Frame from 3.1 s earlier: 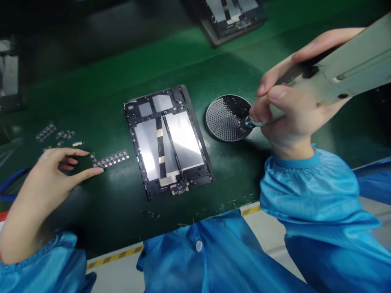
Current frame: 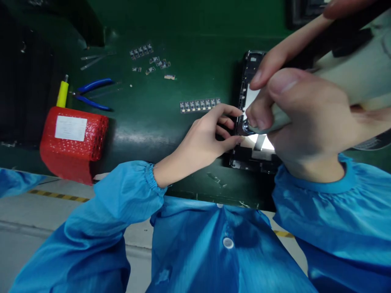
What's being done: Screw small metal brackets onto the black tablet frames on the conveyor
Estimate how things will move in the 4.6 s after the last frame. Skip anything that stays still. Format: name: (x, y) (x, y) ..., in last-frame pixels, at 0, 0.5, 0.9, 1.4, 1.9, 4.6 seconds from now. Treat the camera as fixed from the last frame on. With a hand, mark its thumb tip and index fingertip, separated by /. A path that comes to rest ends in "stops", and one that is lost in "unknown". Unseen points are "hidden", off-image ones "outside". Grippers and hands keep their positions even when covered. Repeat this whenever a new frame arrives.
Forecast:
pale electric screwdriver: (336, 81) hidden hidden hidden hidden outside
left hand: (241, 138)/(241, 121) (238, 138)/(234, 120) (253, 132)/(236, 117) (250, 139)/(244, 115) (249, 136)/(240, 119) (240, 135)/(244, 133)

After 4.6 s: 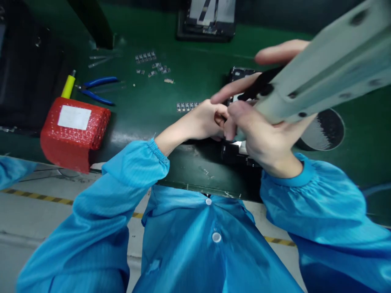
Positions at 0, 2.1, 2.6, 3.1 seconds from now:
pale electric screwdriver: (318, 73) outside outside outside
black tablet frame: (209, 14) hidden (230, 102) (254, 110)
right hand: (227, 109)/(243, 86) outside outside outside

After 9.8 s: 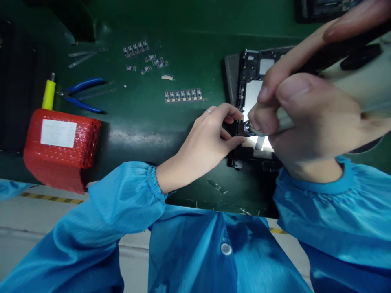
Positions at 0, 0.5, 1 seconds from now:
left hand: (238, 138)/(239, 128) (239, 139)/(238, 117) (245, 135)/(234, 120)

